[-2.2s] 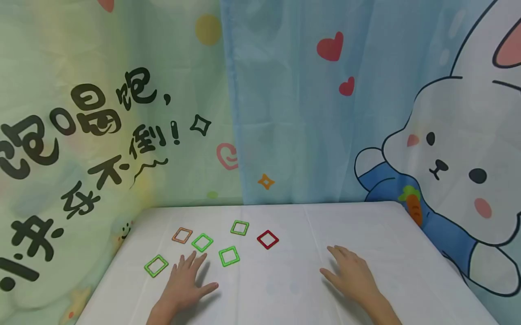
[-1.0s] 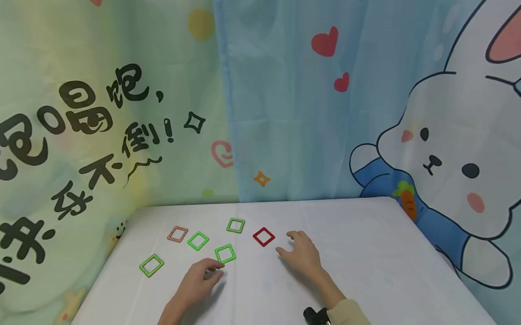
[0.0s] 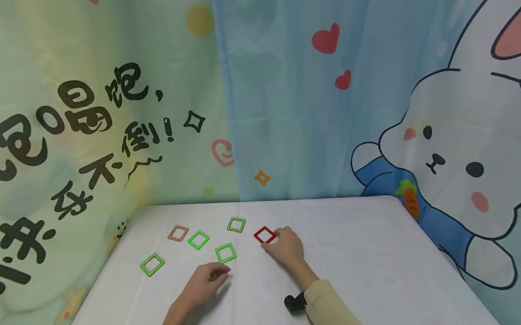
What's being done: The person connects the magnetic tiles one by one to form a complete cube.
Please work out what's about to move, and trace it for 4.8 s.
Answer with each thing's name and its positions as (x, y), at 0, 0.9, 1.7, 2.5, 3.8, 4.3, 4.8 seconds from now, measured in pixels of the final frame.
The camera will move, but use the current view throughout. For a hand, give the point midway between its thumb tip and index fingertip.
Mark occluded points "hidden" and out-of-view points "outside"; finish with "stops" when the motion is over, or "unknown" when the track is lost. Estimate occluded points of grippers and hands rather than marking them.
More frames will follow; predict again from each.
red square magnetic tile: (265, 236) (271, 251) (277, 270) stops
green square magnetic tile: (225, 253) (225, 253) (225, 253) (225, 253) (226, 252) (229, 252) (243, 252)
left hand: (250, 265) (248, 265) (247, 264) (240, 255) (239, 248) (241, 242) (256, 242)
right hand: (285, 234) (292, 247) (297, 263) stops

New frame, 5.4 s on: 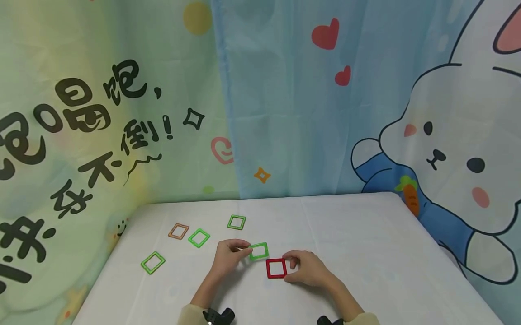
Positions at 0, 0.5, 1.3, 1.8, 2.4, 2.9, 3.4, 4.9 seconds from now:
green square magnetic tile: (259, 252) (267, 254) (275, 254) (276, 254) (277, 255) (278, 257) (282, 260) (278, 263)
left hand: (269, 241) (277, 243) (285, 243) (286, 245) (286, 244) (285, 247) (284, 259) (283, 260)

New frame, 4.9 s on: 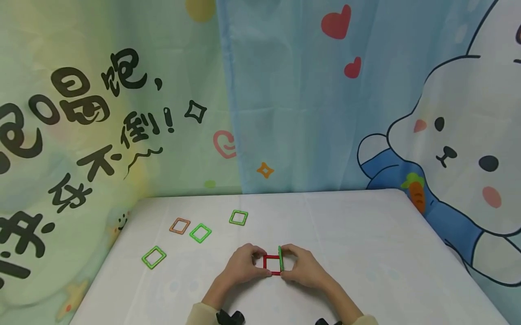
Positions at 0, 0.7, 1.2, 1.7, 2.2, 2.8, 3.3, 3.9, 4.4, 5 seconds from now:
green and red two-sided square magnetic tile: (239, 218) (239, 218) (239, 218) (239, 218) (239, 218) (239, 219) (241, 220) (251, 230) (260, 241) (269, 250)
left hand: (285, 257) (285, 257) (279, 242) (259, 218) (255, 213) (256, 215) (258, 218) (263, 222) (272, 231) (281, 238)

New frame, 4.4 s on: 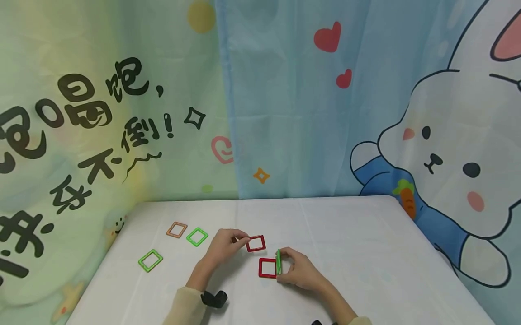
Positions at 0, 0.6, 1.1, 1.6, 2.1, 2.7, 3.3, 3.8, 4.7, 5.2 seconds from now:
green square magnetic tile: (278, 263) (279, 263) (278, 263) (278, 263) (279, 264) (279, 264) (278, 263) (275, 267) (269, 275) (270, 275)
green and red two-sided square magnetic tile: (256, 244) (265, 252) (267, 253) (267, 253) (268, 255) (267, 255) (267, 253) (269, 254) (268, 260) (268, 260)
left hand: (268, 234) (276, 241) (279, 242) (280, 243) (279, 246) (248, 244) (216, 237) (216, 239) stops

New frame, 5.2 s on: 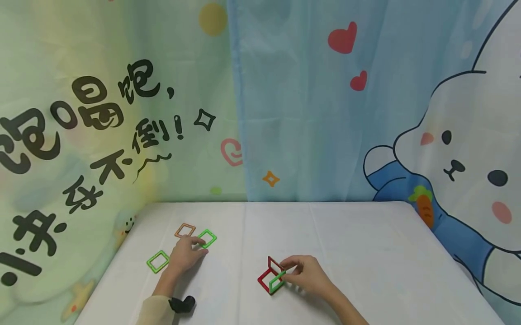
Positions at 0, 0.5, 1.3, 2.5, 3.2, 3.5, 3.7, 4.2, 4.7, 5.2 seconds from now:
green square magnetic tile: (207, 239) (207, 241) (218, 240) (253, 257) (262, 265) stops
left hand: (227, 241) (229, 243) (236, 233) (266, 248) (274, 256) stops

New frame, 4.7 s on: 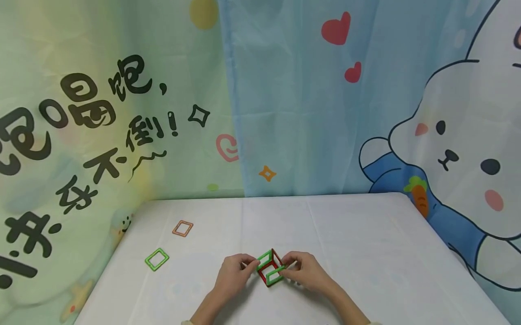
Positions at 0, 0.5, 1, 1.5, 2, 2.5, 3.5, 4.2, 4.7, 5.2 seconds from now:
left hand: (276, 255) (275, 253) (275, 258) (276, 260) (278, 263) (278, 268) (221, 230) (205, 227) stops
right hand: (295, 261) (296, 260) (290, 252) (292, 253) (292, 253) (292, 252) stops

